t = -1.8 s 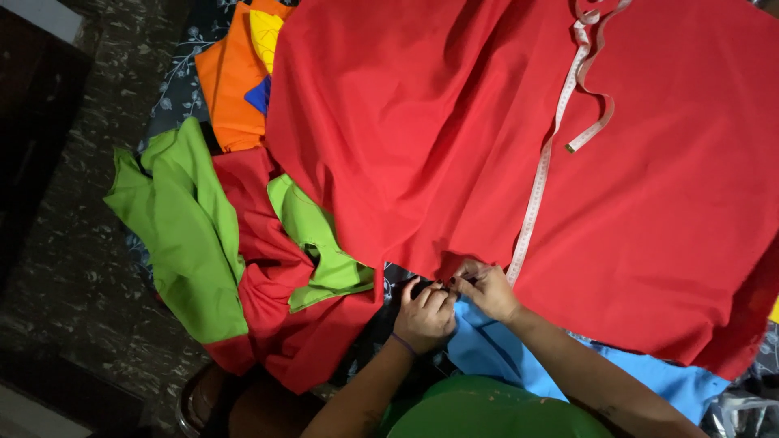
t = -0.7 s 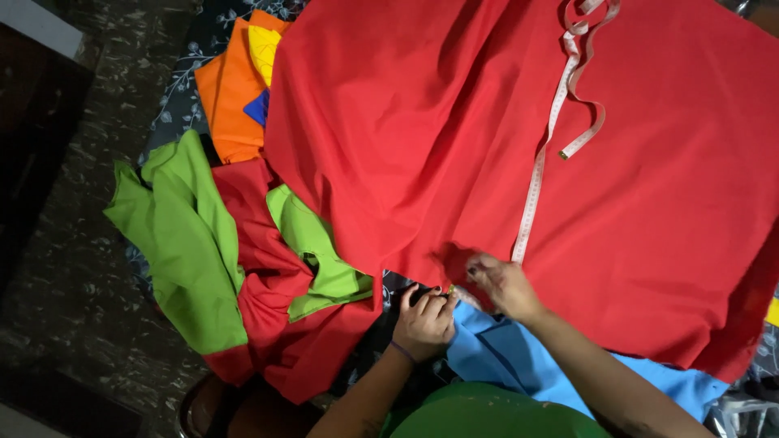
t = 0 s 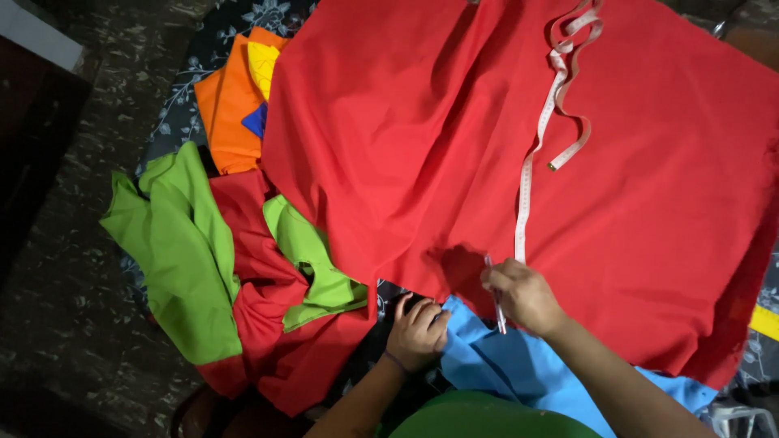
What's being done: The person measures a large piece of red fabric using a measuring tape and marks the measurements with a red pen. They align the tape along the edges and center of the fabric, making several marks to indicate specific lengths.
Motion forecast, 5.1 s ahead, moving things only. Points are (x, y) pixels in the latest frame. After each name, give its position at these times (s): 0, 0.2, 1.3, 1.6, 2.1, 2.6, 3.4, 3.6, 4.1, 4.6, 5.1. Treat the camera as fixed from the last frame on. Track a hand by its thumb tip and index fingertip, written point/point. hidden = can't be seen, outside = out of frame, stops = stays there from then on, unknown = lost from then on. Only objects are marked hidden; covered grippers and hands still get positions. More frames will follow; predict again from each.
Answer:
red pen: (495, 296) (474, 301) (474, 292) (469, 292) (460, 285) (454, 281) (479, 279) (486, 272) (453, 293) (443, 293) (501, 175)
left hand: (443, 324)/(448, 312) (443, 324)/(444, 315) (446, 325)/(447, 299) (445, 324)/(448, 305) (446, 327)/(454, 314) (445, 326)/(454, 314) (450, 324)/(433, 311) (448, 322)/(432, 311) (449, 320)/(434, 307) (448, 323)/(443, 297) (445, 327)/(445, 296)
right hand: (489, 281)/(483, 285) (466, 291)/(463, 293) (468, 289)/(464, 290) (464, 290)/(457, 291) (463, 290)/(457, 291) (457, 286)/(454, 287) (465, 271)/(456, 274) (465, 279)/(464, 277) (459, 282)/(443, 272) (454, 280)/(439, 273) (504, 181)/(501, 171)

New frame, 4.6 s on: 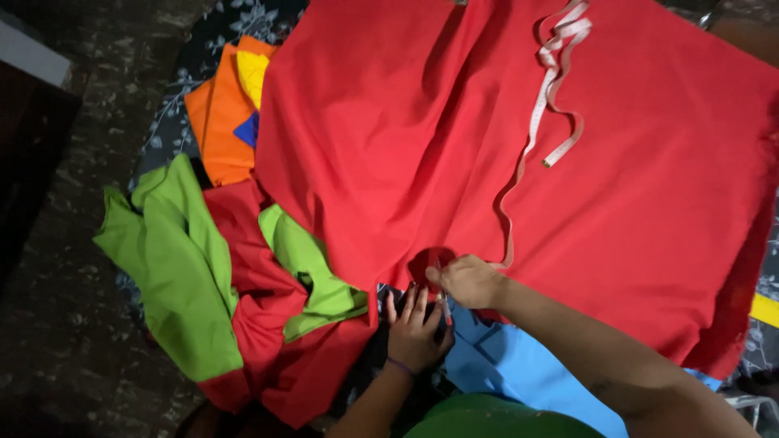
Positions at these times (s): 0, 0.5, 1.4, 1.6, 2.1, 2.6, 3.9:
white measuring tape: (537, 116) (544, 102) (540, 83) (543, 82) (544, 79) (548, 74) (559, 104)
red pen: (442, 296) (495, 176) (493, 119) (491, 117) (488, 110) (505, 104) (570, 129)
left hand: (448, 327)/(442, 300) (445, 330)/(444, 299) (448, 318)/(443, 298) (449, 321)/(443, 297) (442, 312)/(444, 296) (442, 309)/(444, 298) (439, 302)/(445, 293)
right hand: (453, 282)/(437, 277) (498, 182)/(495, 172) (507, 114)/(497, 110) (502, 116)/(500, 107) (506, 111)/(498, 103) (514, 110)/(510, 96) (547, 149)/(558, 139)

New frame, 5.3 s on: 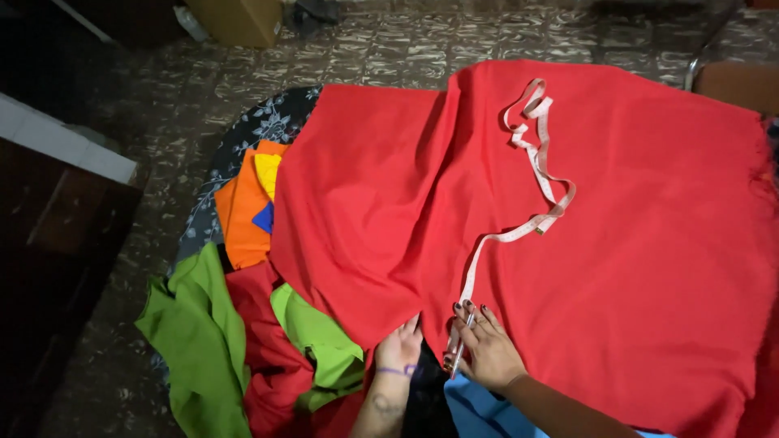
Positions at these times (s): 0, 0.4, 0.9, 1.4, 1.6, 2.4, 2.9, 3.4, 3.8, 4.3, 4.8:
white measuring tape: (543, 185) (544, 181) (547, 185) (545, 186) (545, 186) (548, 190) (549, 193) (531, 182) (532, 179) (528, 175) (523, 174)
red pen: (461, 343) (465, 336) (461, 338) (463, 340) (462, 342) (461, 348) (465, 345) (468, 346) (469, 341) (468, 340) (497, 286)
left hand: (390, 316)/(399, 300) (406, 281)/(416, 274) (390, 316)/(397, 315) (376, 333)/(377, 335) (378, 306)/(376, 310) (430, 352)/(425, 350) (493, 250)/(491, 231) (484, 199)/(487, 195) (499, 188)/(489, 188) (489, 208)/(493, 188) (488, 223)/(489, 173)
right hand: (447, 355)/(453, 317) (453, 358)/(456, 319) (452, 355)/(458, 324) (454, 358)/(457, 325) (450, 355)/(458, 322) (452, 360)/(455, 323) (456, 360)/(459, 323) (456, 362)/(459, 324) (451, 356)/(458, 320) (451, 358)/(455, 326) (488, 270)/(477, 263)

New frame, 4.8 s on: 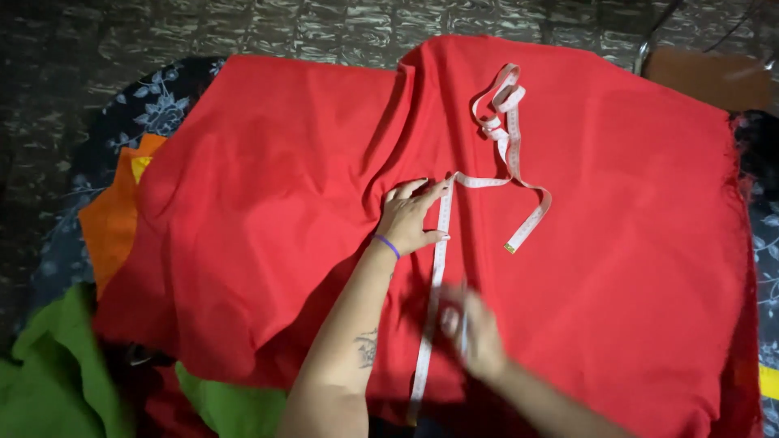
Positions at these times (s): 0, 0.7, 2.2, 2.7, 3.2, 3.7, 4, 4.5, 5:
red pen: (463, 326) (669, 259) (423, 408) (426, 408) (429, 412) (448, 392) (487, 205) (481, 212) (482, 215)
left hand: (447, 239)/(447, 180) (445, 240)/(444, 179) (445, 244)/(443, 182) (452, 243)/(432, 185) (444, 253)/(434, 200) (440, 256)/(438, 214) stops
right hand: (451, 307)/(438, 295) (650, 245)/(682, 236) (405, 431)/(405, 424) (413, 433)/(417, 432) (427, 433)/(421, 433) (433, 360)/(422, 346) (460, 202)/(460, 212) stops

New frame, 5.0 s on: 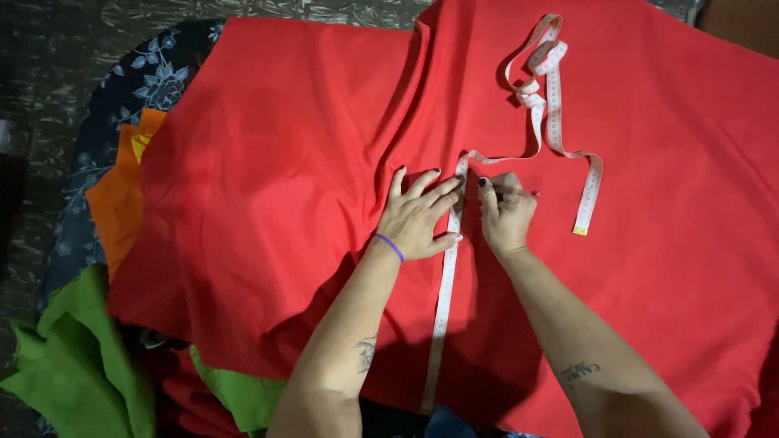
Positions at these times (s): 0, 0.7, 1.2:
red pen: (509, 192) (492, 180) (492, 181)
right hand: (485, 176)/(486, 185) (461, 171)/(463, 176) (462, 170)/(463, 176)

